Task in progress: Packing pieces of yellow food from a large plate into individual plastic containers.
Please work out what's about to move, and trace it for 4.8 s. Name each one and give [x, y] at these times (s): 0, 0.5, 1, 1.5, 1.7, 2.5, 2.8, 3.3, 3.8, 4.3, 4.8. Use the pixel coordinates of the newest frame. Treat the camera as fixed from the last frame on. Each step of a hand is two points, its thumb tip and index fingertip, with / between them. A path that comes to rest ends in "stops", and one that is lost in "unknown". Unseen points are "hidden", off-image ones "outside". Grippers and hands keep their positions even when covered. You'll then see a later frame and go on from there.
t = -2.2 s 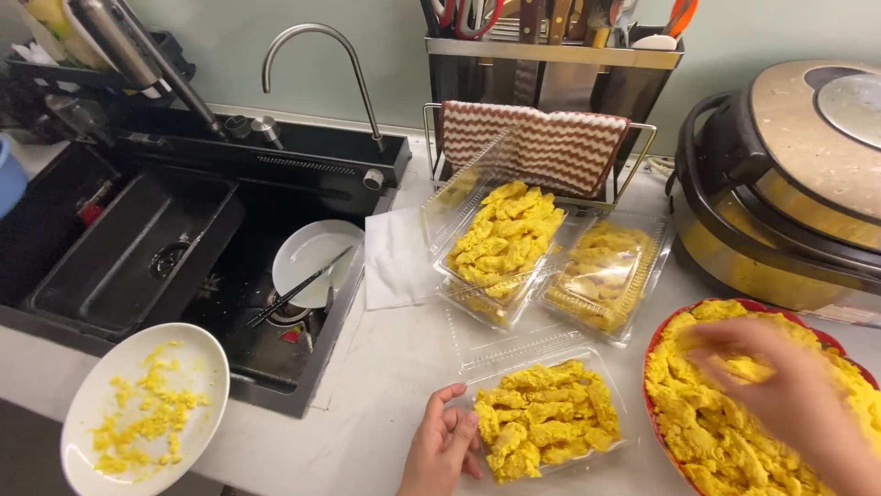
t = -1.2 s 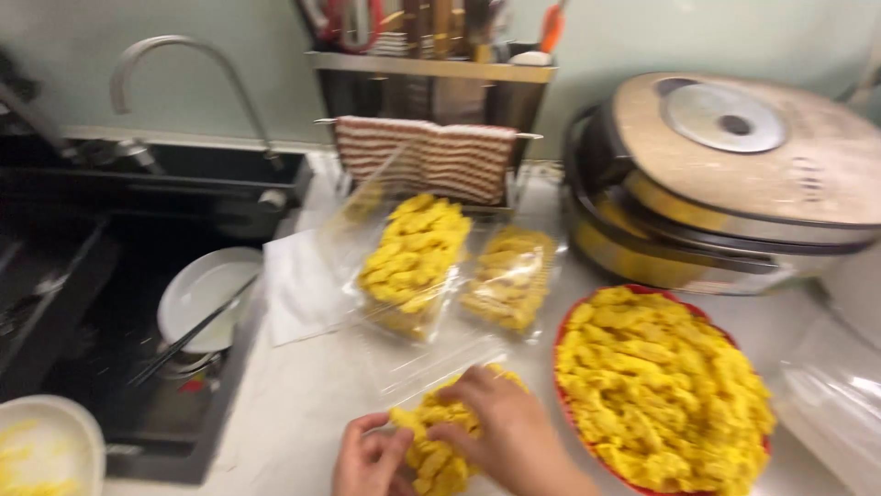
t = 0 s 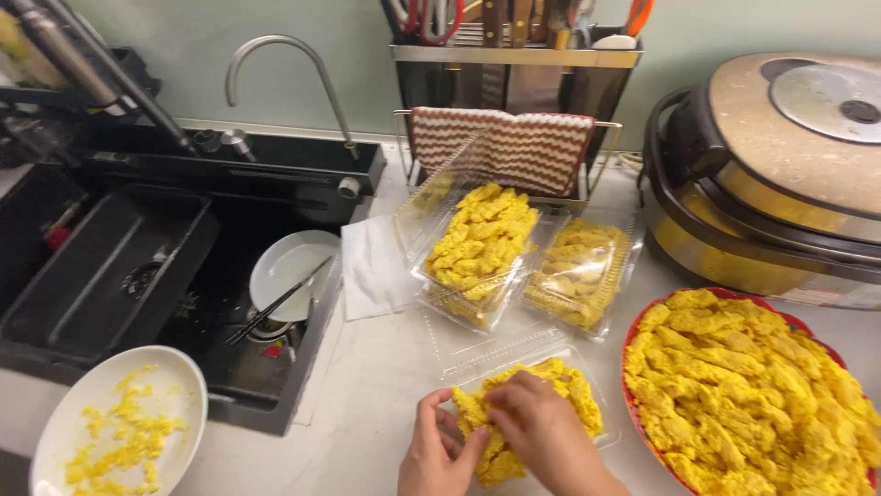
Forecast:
yellow food strip: hidden [774, 380] [702, 352] [575, 399] hidden hidden hidden hidden hidden hidden hidden
yellow food strip: hidden hidden hidden hidden hidden [585, 384] [564, 395] [572, 400] stops
yellow food strip: hidden hidden hidden hidden hidden hidden hidden hidden [700, 366] [535, 453] [546, 456]
left hand: [489, 432]/[453, 399] [466, 429]/[439, 399] [460, 425]/[446, 402] stops
right hand: [491, 413]/[489, 405] [744, 380]/[742, 351] [720, 375]/[701, 341] [567, 397]/[562, 379] [684, 362]/[672, 341] [597, 398]/[590, 375] [566, 424]/[562, 404] [701, 381]/[700, 358] [687, 379]/[678, 363] [536, 467]/[527, 449] [662, 405]/[654, 370]

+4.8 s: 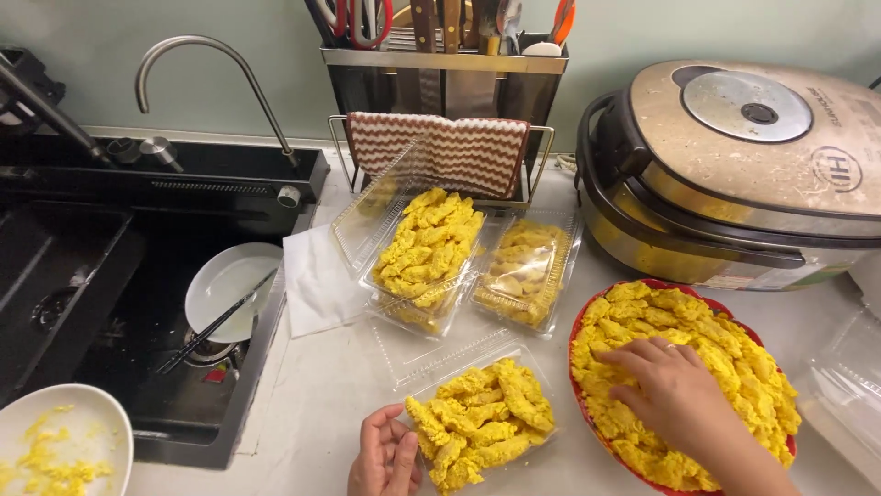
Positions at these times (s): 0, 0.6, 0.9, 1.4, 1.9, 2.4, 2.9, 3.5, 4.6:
yellow food strip: hidden [611, 347] [467, 401] hidden hidden hidden hidden hidden hidden
yellow food strip: hidden hidden hidden hidden [582, 335] [510, 365] [502, 375] [515, 367] hidden
right hand: [604, 389]/[596, 357] [608, 365]/[591, 336] [471, 409]/[458, 392] [641, 344]/[621, 318] [599, 362]/[581, 335] [516, 369]/[505, 350] [506, 374]/[492, 362] [637, 311]/[623, 287] [538, 385]/[529, 374]

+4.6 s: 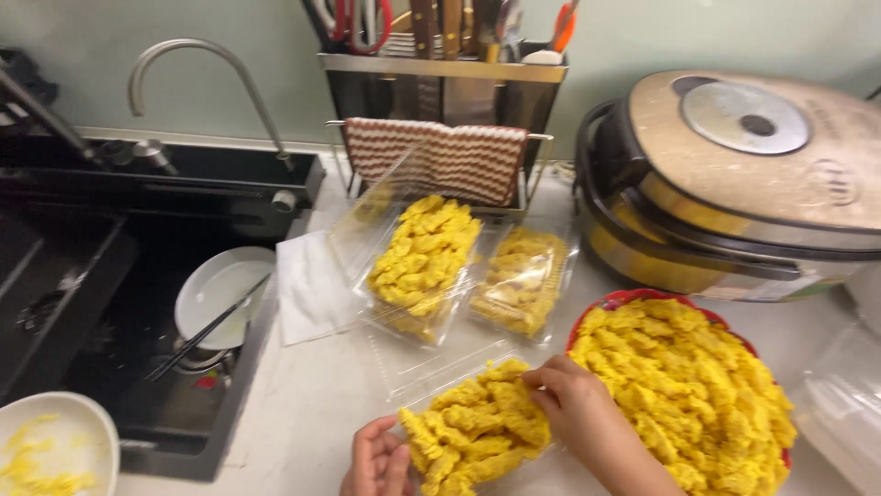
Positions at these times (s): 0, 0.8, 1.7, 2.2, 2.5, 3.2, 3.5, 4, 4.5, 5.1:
yellow food strip: hidden [675, 315] [555, 358] [493, 414] hidden hidden hidden hidden hidden hidden
right hand: [534, 392]/[525, 380] [658, 318]/[674, 308] [559, 376]/[559, 355] [489, 416]/[486, 403] [526, 401]/[519, 384] [644, 344]/[641, 319] [565, 407]/[550, 385] [517, 450]/[497, 444] [633, 362]/[626, 346] [642, 346]/[644, 332]

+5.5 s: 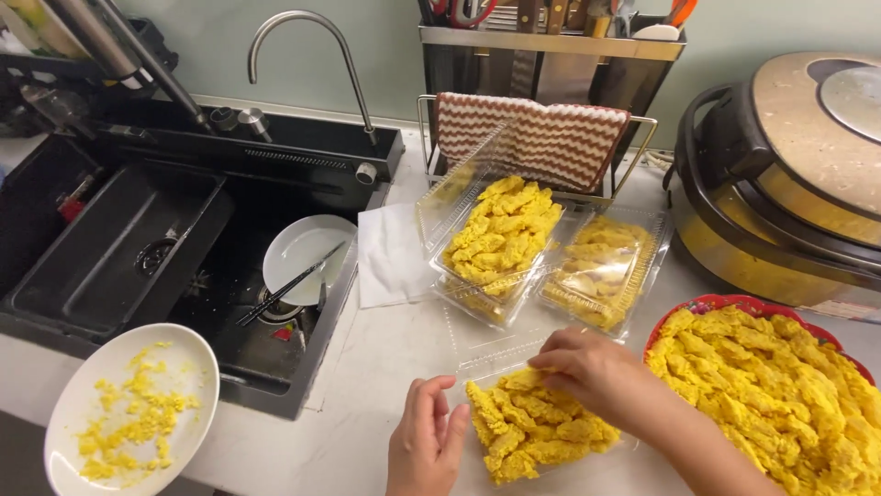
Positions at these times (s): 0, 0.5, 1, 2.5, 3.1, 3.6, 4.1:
clear plastic clamshell container: [540, 417] [554, 418] [556, 415] [555, 405] [556, 401] [598, 324] [610, 253]
left hand: [464, 407]/[456, 386] [542, 391]/[543, 377] [507, 382]/[508, 360] [482, 404]/[494, 381] [507, 428]/[471, 411] [552, 382]/[539, 351] [576, 298]/[588, 273]
right hand: [541, 379]/[532, 367] [584, 376]/[576, 360] [798, 396]/[823, 390] unknown

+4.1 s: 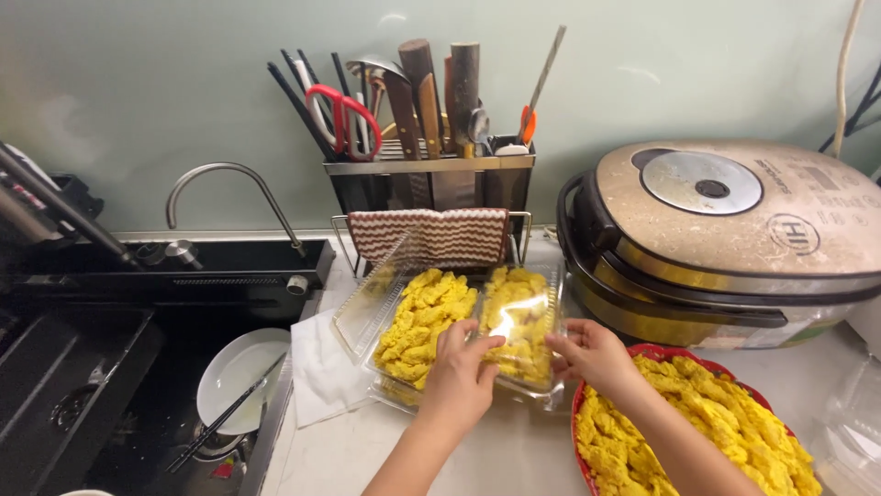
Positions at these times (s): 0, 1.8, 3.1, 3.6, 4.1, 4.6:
clear plastic clamshell container with white paper liner: hidden [823, 414] outside outside outside outside
small curved yellow food piece: hidden hidden [686, 410] outside outside outside
left hand: [497, 371]/[504, 346] outside/[477, 472] outside [413, 495]/[416, 470] outside/[400, 470] outside/[404, 474]
right hand: [546, 339]/[560, 328] outside [702, 404]/[709, 392] outside [665, 473]/[668, 437] [648, 463]/[643, 437]

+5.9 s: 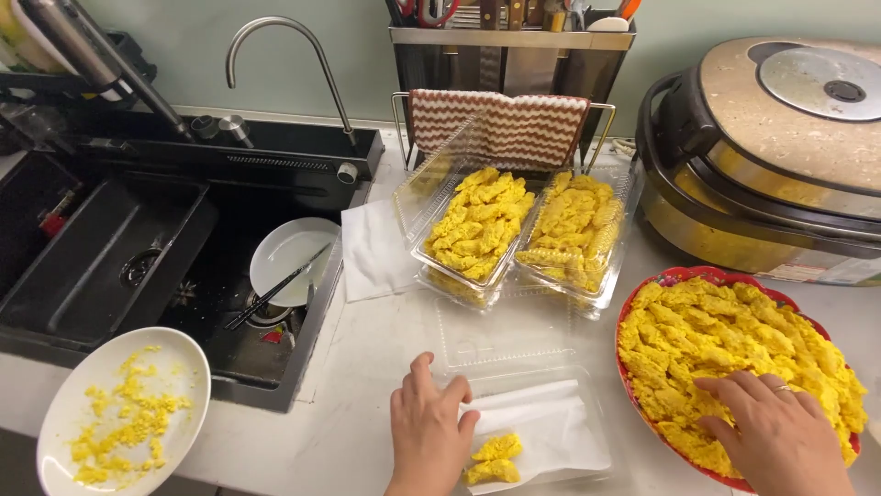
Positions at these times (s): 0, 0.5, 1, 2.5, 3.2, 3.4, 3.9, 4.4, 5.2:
clear plastic clamshell container with white paper liner: [534, 430] [529, 416] [527, 399] [529, 413] [532, 394] [530, 392] [534, 408] stops
long yellow food piece: hidden hidden [720, 407] [493, 402] [501, 388] stops
yellow food piece: hidden hidden hidden hidden hidden [823, 417] [545, 399] [496, 429] [496, 429]
left hand: [471, 415]/[463, 398] [463, 392]/[464, 395] [468, 387]/[465, 390] [467, 378]/[463, 385] [462, 372]/[457, 381] [458, 368]/[456, 376] [458, 370]/[461, 375] [453, 371]/[455, 377] [454, 373]/[457, 381]
right hand: [694, 420]/[698, 384] [700, 416]/[722, 393] [699, 416]/[714, 398] [516, 418]/[503, 396] [773, 420]/[832, 417] [791, 417]/[836, 418] [550, 414]/[531, 399] [545, 420]/[551, 397] [776, 368]/[788, 344]

